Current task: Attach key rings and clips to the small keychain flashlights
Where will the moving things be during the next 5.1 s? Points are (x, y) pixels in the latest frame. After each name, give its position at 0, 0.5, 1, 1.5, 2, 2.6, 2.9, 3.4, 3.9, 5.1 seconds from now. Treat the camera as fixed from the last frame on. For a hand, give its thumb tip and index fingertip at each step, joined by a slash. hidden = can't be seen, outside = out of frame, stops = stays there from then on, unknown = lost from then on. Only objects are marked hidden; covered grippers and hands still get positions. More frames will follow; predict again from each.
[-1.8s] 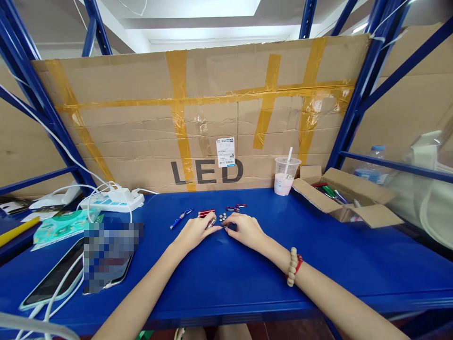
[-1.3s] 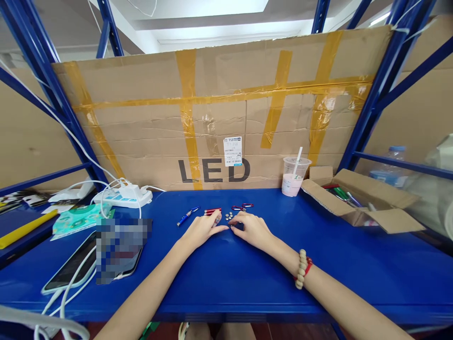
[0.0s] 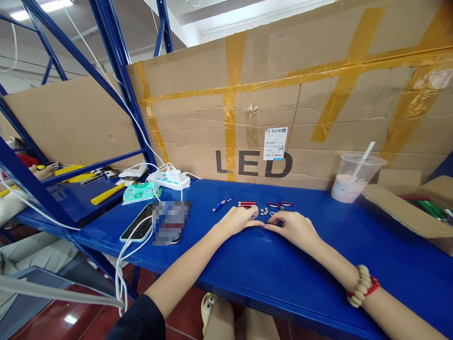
left hand: (263, 225)/(254, 218) (263, 215)/(254, 217) stops
right hand: (265, 224)/(269, 225) (267, 222)/(267, 224) (273, 218)/(268, 219) (277, 219)/(266, 214) (274, 216)/(266, 215) (272, 217)/(266, 216) stops

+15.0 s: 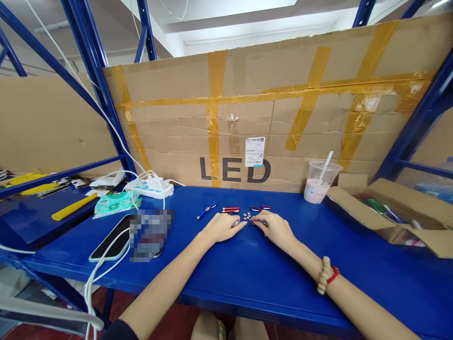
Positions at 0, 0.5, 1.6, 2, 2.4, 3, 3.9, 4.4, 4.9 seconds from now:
left hand: (246, 223)/(234, 229) (246, 222)/(234, 229) (246, 222)/(233, 229) (246, 222)/(234, 229) (246, 222)/(235, 225) (244, 217)/(240, 218) stops

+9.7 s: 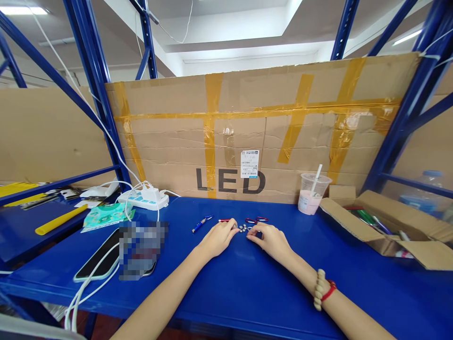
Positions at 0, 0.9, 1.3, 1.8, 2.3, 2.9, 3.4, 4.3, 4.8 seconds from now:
silver key ring with clip: (235, 228) (236, 228) (237, 228) (237, 227) (238, 227) (241, 228) (245, 233) (246, 241) (245, 230)
left hand: (239, 228)/(236, 231) (238, 230)/(237, 231) (238, 230)/(237, 231) (238, 229)/(236, 231) (239, 230)/(238, 231) (242, 231)/(242, 231) (243, 236)/(246, 233) (246, 242)/(245, 240) (243, 233)/(249, 227)
right hand: (250, 235)/(249, 237) (251, 234)/(249, 236) (251, 234)/(250, 236) (254, 229)/(252, 230) (253, 228)/(251, 230) (251, 223)/(250, 224) (248, 233)/(251, 234) (249, 238)/(253, 251) (248, 230)/(250, 240)

